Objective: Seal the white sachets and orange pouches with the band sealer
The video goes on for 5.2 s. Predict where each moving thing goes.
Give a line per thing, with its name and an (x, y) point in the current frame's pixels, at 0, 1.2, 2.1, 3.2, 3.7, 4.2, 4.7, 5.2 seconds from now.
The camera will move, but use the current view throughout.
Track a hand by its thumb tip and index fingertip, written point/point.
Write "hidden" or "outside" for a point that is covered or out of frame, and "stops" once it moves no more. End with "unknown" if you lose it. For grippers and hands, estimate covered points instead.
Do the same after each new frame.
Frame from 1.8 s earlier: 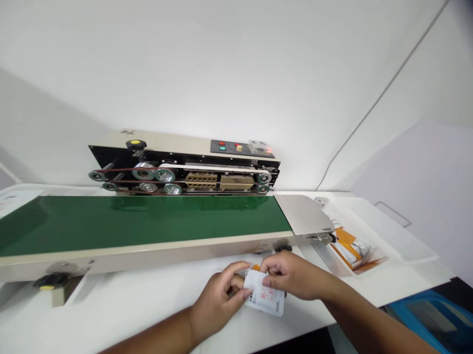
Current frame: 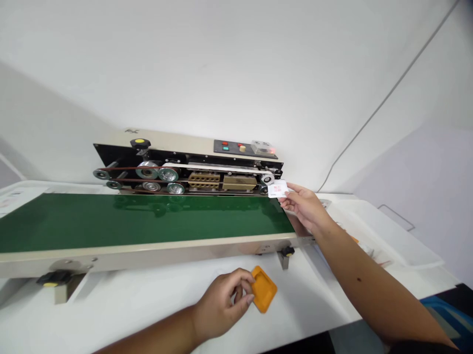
white sachet: (277, 189) (227, 192) (227, 192) (227, 192) (227, 192) hidden hidden hidden
orange pouch: (262, 289) (258, 291) (259, 268) (254, 279) (263, 295) (264, 299) (293, 205) (282, 188)
left hand: (251, 297)/(254, 288) (245, 287)/(243, 296) (244, 280)/(249, 270) (247, 279)/(246, 267) (256, 296)/(258, 272) (257, 297)/(257, 282) (253, 293)/(253, 272) (252, 298)/(255, 279)
right hand: (284, 194)/(280, 184) (257, 321)/(238, 273) (266, 272)/(260, 262) (260, 269)/(257, 270) (259, 280)/(262, 284) (260, 291)/(268, 293) (301, 209)/(295, 204) (288, 193)/(286, 190)

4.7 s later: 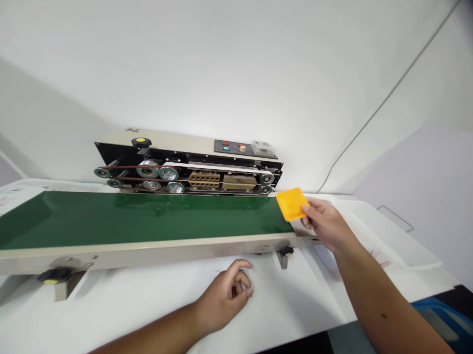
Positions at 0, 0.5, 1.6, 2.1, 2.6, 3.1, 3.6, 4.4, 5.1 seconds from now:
orange pouch: (293, 205) (282, 188) (238, 187) (238, 187) (238, 187) (238, 187) (238, 187) hidden hidden
white sachet: hidden hidden (215, 288) (225, 284) (234, 280) (244, 273) (256, 281) (288, 186) (283, 186)
left hand: (252, 292)/(252, 271) (251, 297)/(254, 278) (246, 351)/(225, 353) unknown
right hand: (301, 209)/(295, 204) (288, 193)/(286, 190) (232, 320)/(216, 287) (235, 328)/(214, 299) (236, 324)/(236, 318) (249, 274)/(244, 273) (262, 277)/(261, 279) (291, 192)/(289, 189) (287, 196)/(284, 189)

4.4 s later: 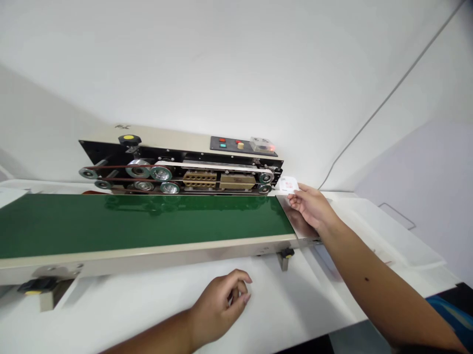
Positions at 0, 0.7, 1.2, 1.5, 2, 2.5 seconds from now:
white sachet: (288, 185) (283, 185) (287, 187) (284, 189) (274, 188) (252, 190)
left hand: (247, 295)/(250, 288) (245, 295)/(250, 293) (245, 296)/(250, 295) (245, 297)/(251, 296) (246, 298)/(251, 298) (246, 298)/(250, 303)
right hand: (292, 192)/(290, 189) (288, 195)/(284, 188) (290, 195)/(290, 191) (288, 199)/(286, 194) (280, 195)/(276, 191) (310, 202)/(307, 193)

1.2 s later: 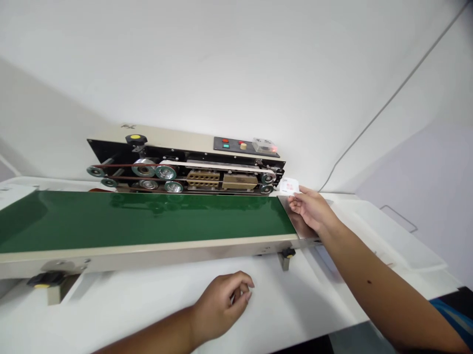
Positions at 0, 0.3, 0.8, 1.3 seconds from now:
white sachet: (289, 187) (286, 190) (275, 188) (254, 190)
right hand: (292, 195)/(291, 191) (290, 199)/(287, 195) (282, 195)/(278, 191) (311, 202)/(309, 193)

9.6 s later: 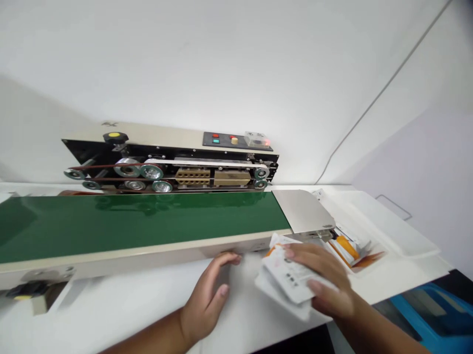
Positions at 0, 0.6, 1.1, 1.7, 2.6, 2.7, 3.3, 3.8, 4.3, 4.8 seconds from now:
stack of white and orange sachets: (290, 275) (239, 309) (240, 283) (240, 274) (251, 286) stops
white sachet: hidden hidden hidden hidden (243, 278) (244, 278) (248, 282) (250, 281) (244, 266) (241, 275)
white sachet: hidden hidden hidden hidden hidden hidden hidden hidden (271, 259) (260, 260)
left hand: (227, 284)/(235, 259) (216, 306)/(244, 270) (219, 280)/(246, 263) (245, 286)/(247, 269) (238, 278)/(243, 264) (240, 281)/(243, 266) (242, 293)/(248, 269) (239, 278)/(240, 288) (227, 268)/(231, 256) (229, 267)/(231, 263)
right hand: (301, 290)/(291, 262) (251, 352)/(240, 326) (255, 283)/(244, 280) (256, 286)/(243, 273) (253, 279)/(248, 269) (254, 280)/(249, 269) (261, 275)/(257, 270) (264, 276)/(259, 274) (285, 267)/(283, 264) (266, 277)/(259, 268)

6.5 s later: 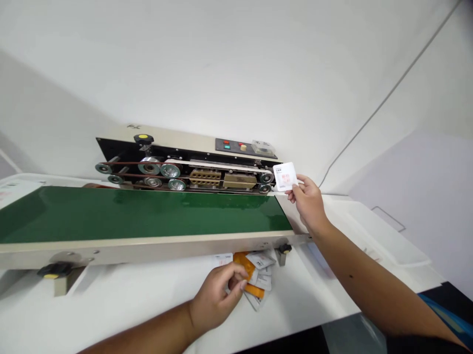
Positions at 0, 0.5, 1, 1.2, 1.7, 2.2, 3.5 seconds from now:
white sachet: (285, 176) (291, 183) (269, 189) (261, 189) stops
orange pouch: (244, 264) (244, 264) (244, 264) (244, 264) (241, 264) (241, 264) (246, 278)
left hand: (243, 281)/(245, 282) (244, 282)/(244, 290) (244, 282)/(244, 290) (244, 284)/(246, 292) (243, 300)/(257, 271) (244, 274)/(253, 274) (238, 267)/(239, 267)
right hand: (291, 185)/(291, 176) (300, 190)/(298, 184) (276, 191)/(276, 185) (279, 193)/(283, 184) (260, 266)/(253, 266) (255, 274)/(247, 263) (258, 263)/(250, 259)

